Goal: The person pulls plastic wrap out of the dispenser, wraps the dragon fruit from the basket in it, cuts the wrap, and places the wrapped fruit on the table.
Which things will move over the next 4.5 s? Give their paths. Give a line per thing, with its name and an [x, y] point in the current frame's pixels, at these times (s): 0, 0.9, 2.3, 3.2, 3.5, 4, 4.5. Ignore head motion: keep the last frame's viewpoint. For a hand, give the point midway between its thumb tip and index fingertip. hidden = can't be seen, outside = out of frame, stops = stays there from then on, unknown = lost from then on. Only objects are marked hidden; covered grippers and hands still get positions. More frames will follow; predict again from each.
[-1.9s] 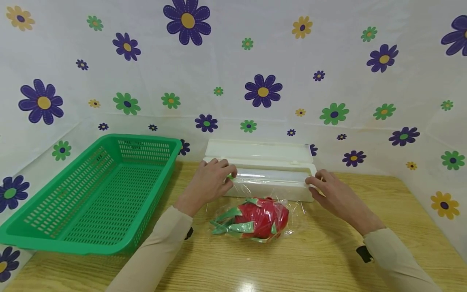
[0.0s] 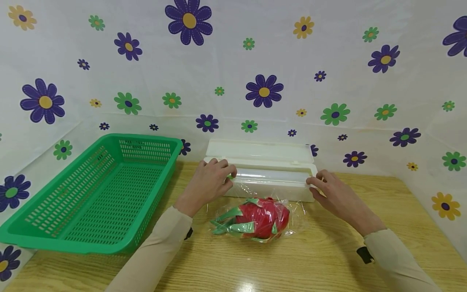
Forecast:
left hand: [225, 176] [226, 176] [224, 176] [217, 176] stops

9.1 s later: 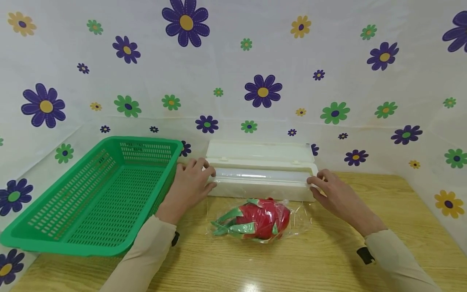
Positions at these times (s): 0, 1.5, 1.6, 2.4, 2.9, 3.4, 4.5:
clear plastic wrap sheet: [259, 213] [253, 215] [252, 215] [248, 216] stops
left hand: [208, 178] [217, 182] [217, 182] [216, 181] [220, 194] [226, 216] [233, 241]
right hand: [297, 186] [264, 206] [253, 214] [235, 225] [233, 218] stops

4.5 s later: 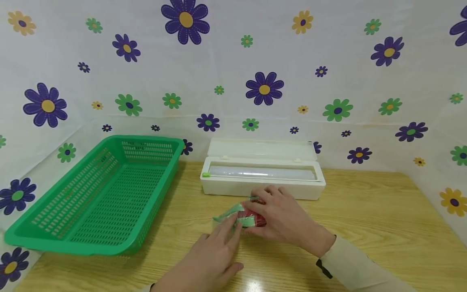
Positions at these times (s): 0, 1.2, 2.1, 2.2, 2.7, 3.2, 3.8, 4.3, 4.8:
left hand: [234, 240] [212, 210] [207, 214] [206, 213] [203, 204] [213, 210] [217, 206] [215, 206] [213, 210]

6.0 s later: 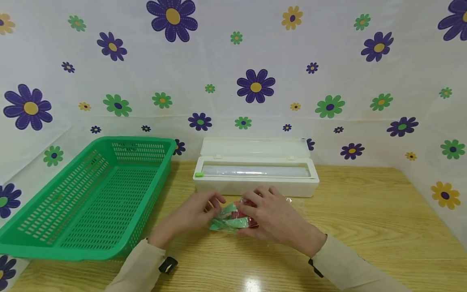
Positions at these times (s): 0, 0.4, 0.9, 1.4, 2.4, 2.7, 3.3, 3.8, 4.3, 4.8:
clear plastic wrap sheet: [242, 217] [243, 216] [251, 216] [259, 215] [259, 214] [260, 214] [257, 215] [255, 217] stops
left hand: [215, 202] [219, 197] [230, 212] [246, 210] [249, 214] [249, 212] [247, 212] [243, 211] [241, 194] [240, 195]
right hand: [230, 216] [230, 215] [242, 199] [258, 190] [251, 186] [253, 186] [254, 195] [254, 204] [250, 210] [247, 209]

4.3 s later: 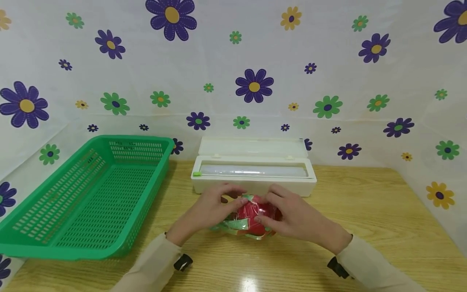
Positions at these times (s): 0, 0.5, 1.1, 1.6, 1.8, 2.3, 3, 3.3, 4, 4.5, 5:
clear plastic wrap sheet: [252, 217] [251, 217] [250, 215] [250, 216] [251, 216] [253, 215] [267, 216] [266, 220] [265, 217] stops
left hand: [239, 193] [238, 195] [236, 191] [235, 206] [236, 209] [242, 204] [254, 217] [253, 223] [257, 225] stops
right hand: [248, 209] [245, 208] [240, 213] [241, 213] [242, 212] [245, 212] [281, 189] [270, 191] [270, 190] [278, 189] [277, 192]

